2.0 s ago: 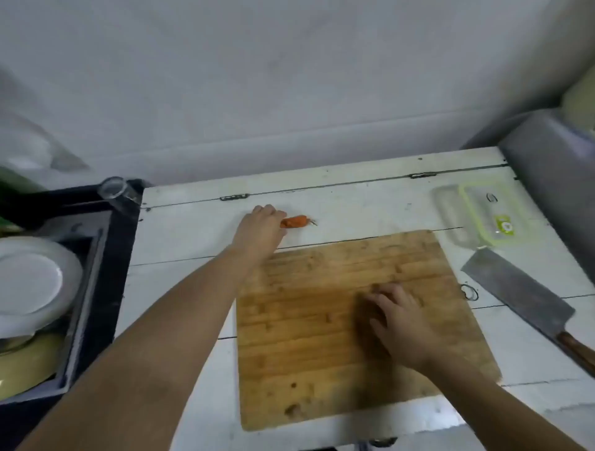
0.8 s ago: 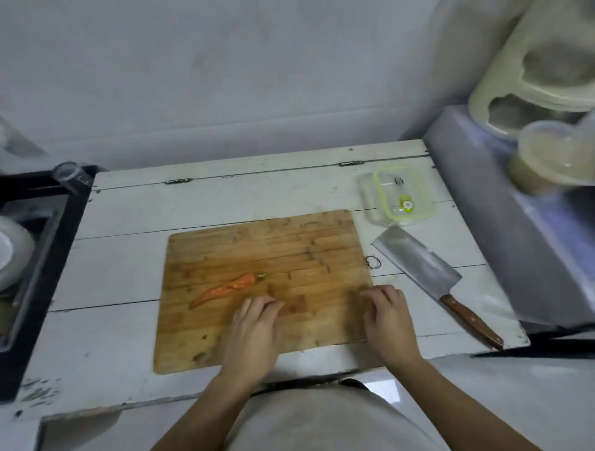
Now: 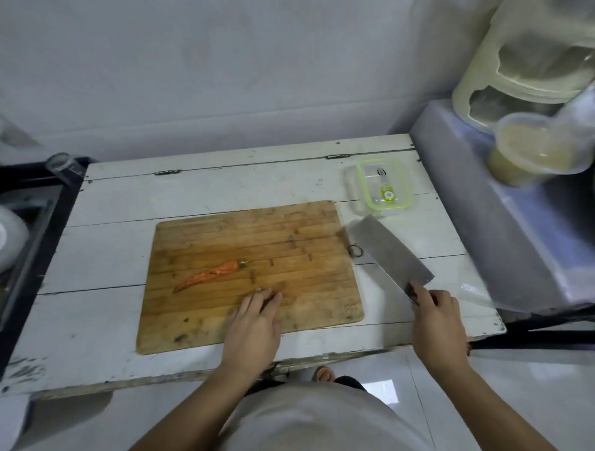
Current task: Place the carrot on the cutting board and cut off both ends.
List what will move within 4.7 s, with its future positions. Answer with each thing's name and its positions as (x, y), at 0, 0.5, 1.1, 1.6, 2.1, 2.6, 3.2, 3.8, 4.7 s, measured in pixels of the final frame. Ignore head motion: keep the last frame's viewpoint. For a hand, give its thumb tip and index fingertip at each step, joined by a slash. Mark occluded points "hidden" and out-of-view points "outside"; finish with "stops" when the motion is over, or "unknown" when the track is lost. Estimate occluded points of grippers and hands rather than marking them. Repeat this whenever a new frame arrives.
orange carrot: (210, 274) (210, 274) (224, 265) (228, 274) (229, 272) (230, 271) (230, 272) (230, 271) hidden
cleaver with wooden handle: (395, 256) (298, 221) (285, 237) (265, 232) (230, 260) (234, 253) (229, 258) (222, 247) (293, 217)
left hand: (269, 325)/(275, 298) (214, 322)/(224, 306) (215, 270)/(222, 253) (216, 279)/(225, 268) (224, 277)/(225, 271) (225, 275)/(226, 269) (223, 275)/(224, 269) (222, 276)/(225, 269) (228, 258)/(227, 239)
right hand: (427, 320)/(417, 288) (308, 250)/(306, 261) (293, 265)/(298, 275) (279, 257)/(284, 269) (249, 289)/(253, 296) (248, 282)/(255, 293) (244, 284)/(252, 297) (239, 273)/(243, 283) (299, 247)/(296, 261)

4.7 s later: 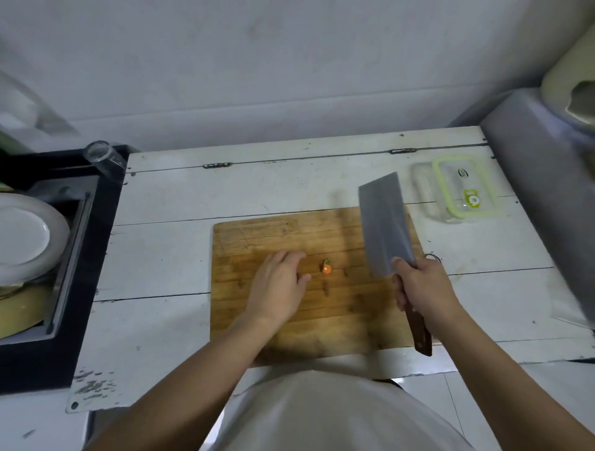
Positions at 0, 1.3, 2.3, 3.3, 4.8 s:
orange carrot: hidden (284, 287) (291, 281) hidden (257, 308)
cleaver with wooden handle: (385, 228) (338, 261) (297, 253) (389, 246) (387, 253)
small carrot stem end: (326, 268) (326, 268) (326, 268) (333, 236) hidden
left hand: (308, 270)/(305, 247) (287, 300)/(280, 275) (290, 292)/(295, 277) (317, 237)/(323, 240) (307, 232)/(317, 234)
right hand: (396, 263)/(397, 280) (362, 291)/(373, 312) (323, 282)/(327, 297) (402, 272)/(416, 295) (398, 282)/(401, 299)

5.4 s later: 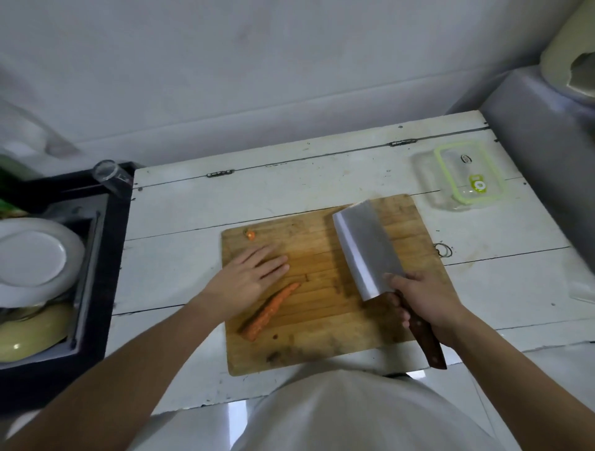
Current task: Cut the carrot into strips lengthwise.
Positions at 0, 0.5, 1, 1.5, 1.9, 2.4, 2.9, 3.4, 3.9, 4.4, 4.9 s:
orange carrot: (270, 311) (270, 311) (352, 277) (354, 285) (354, 281) (361, 279) stops
cleaver with wooden handle: (368, 251) (361, 247) (408, 229) (411, 236) (382, 242) (385, 255) (377, 264) (374, 267) (359, 259) (366, 268) (357, 263)
left hand: (257, 282)/(283, 262) (228, 258)/(227, 257) (350, 283)/(348, 269) (335, 310)/(318, 294) (315, 273)/(318, 265) (350, 270)/(341, 265) (344, 264)/(347, 266) stops
right hand: (383, 276)/(391, 298) (376, 272)/(386, 290) (436, 269)/(446, 286) (441, 267)/(453, 279) (422, 257)/(435, 269) (416, 282)/(427, 296) (407, 287)/(407, 293) (405, 291)/(408, 303) (406, 300)/(396, 300) (407, 310)/(401, 305) (399, 303)/(392, 304)

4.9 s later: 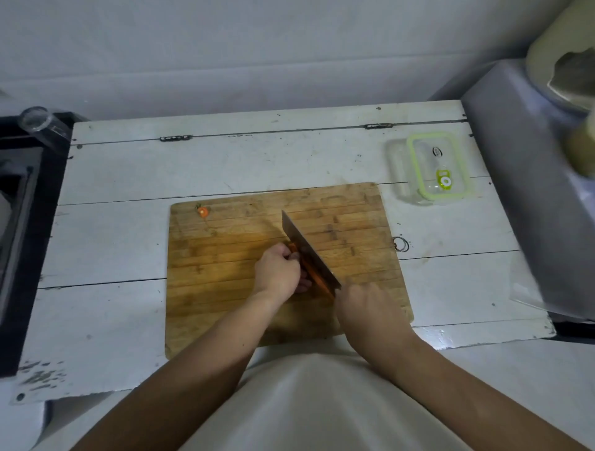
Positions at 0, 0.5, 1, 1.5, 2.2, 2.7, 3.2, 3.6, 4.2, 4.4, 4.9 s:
orange carrot: (312, 272) (313, 275) (312, 273) (313, 274) (311, 273) (312, 274) (311, 272) (312, 275) (314, 269) (318, 277) (301, 263)
cleaver with wooden handle: (311, 253) (316, 259) (322, 275) (314, 266) (324, 278) (316, 266) (312, 259) (318, 264) (322, 253) (326, 265) (307, 251)
left hand: (294, 250)/(301, 254) (294, 252)/(300, 256) (294, 251)/(302, 255) (292, 253)/(301, 257) (295, 253)/(302, 257) (293, 251)/(301, 257) (292, 252)/(300, 261) (293, 254)/(299, 263) (308, 253)/(310, 267) (307, 254)/(311, 268) (300, 256)/(308, 271)
right hand: (347, 298)/(341, 297) (342, 294)/(342, 300) (366, 327)/(352, 313) (352, 319)/(339, 301) (362, 323)/(353, 313) (351, 310)/(343, 301) (348, 301)/(339, 294) (350, 305)/(348, 300) (347, 291)/(348, 286) (362, 307)/(352, 287) (341, 298)/(332, 273)

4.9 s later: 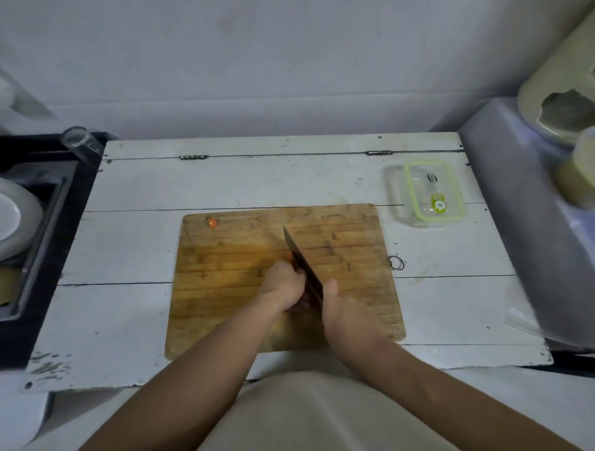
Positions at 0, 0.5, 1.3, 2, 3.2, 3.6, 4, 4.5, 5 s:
orange carrot: (299, 276) (306, 286) (320, 283) (300, 263) (307, 285) (308, 276) (322, 276) (308, 285) (308, 282)
cleaver with wooden handle: (304, 263) (321, 258) (390, 247) (376, 248) (338, 255) (342, 250) (347, 239) (351, 254) (314, 264)
left hand: (298, 269)/(305, 283) (302, 271)/(303, 283) (302, 273)/(314, 265) (294, 287)/(289, 271) (292, 291)/(293, 285) (280, 270)/(273, 270) (306, 281)/(308, 270) (286, 267)/(301, 255) (294, 261)/(302, 274)
right hand: (334, 309)/(327, 286) (339, 290)/(335, 277) (400, 284)/(396, 277) (388, 281)/(384, 276) (358, 289)/(352, 283) (365, 284)/(367, 288) (374, 262)/(376, 261) (375, 282)/(378, 290) (341, 313)/(335, 302)

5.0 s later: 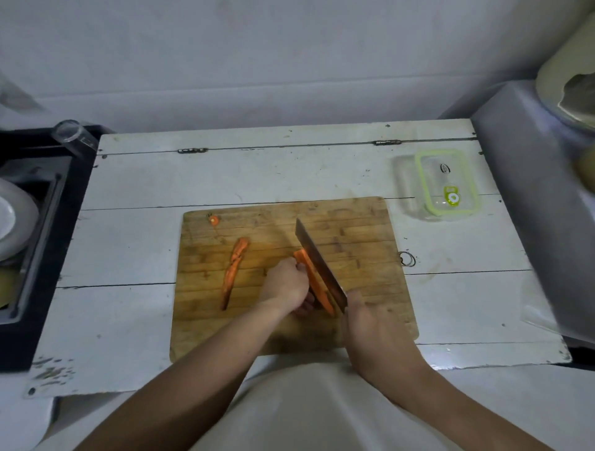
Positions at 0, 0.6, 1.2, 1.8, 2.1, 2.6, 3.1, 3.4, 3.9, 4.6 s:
orange carrot: (315, 281) (314, 255) (308, 264) (313, 266) (312, 267) (311, 265) (309, 261) (310, 263) (304, 255) (309, 265)
cleaver with wooden handle: (322, 264) (376, 242) (341, 256) (324, 254) (317, 258) (314, 256) (316, 256) (312, 254) (301, 233) (308, 247)
left hand: (300, 260)/(309, 274) (311, 234)/(306, 229) (308, 267)/(306, 271) (321, 288)/(305, 249) (322, 289)/(302, 253) (319, 290)/(314, 271) stops
right hand: (352, 315)/(345, 304) (393, 282)/(391, 285) (361, 289)/(359, 288) (344, 290)/(346, 291) (342, 304)/(341, 297) (335, 298)/(333, 292) (342, 307)/(336, 290) (341, 300)/(334, 288) (325, 278)/(321, 265) (331, 296)/(327, 282)

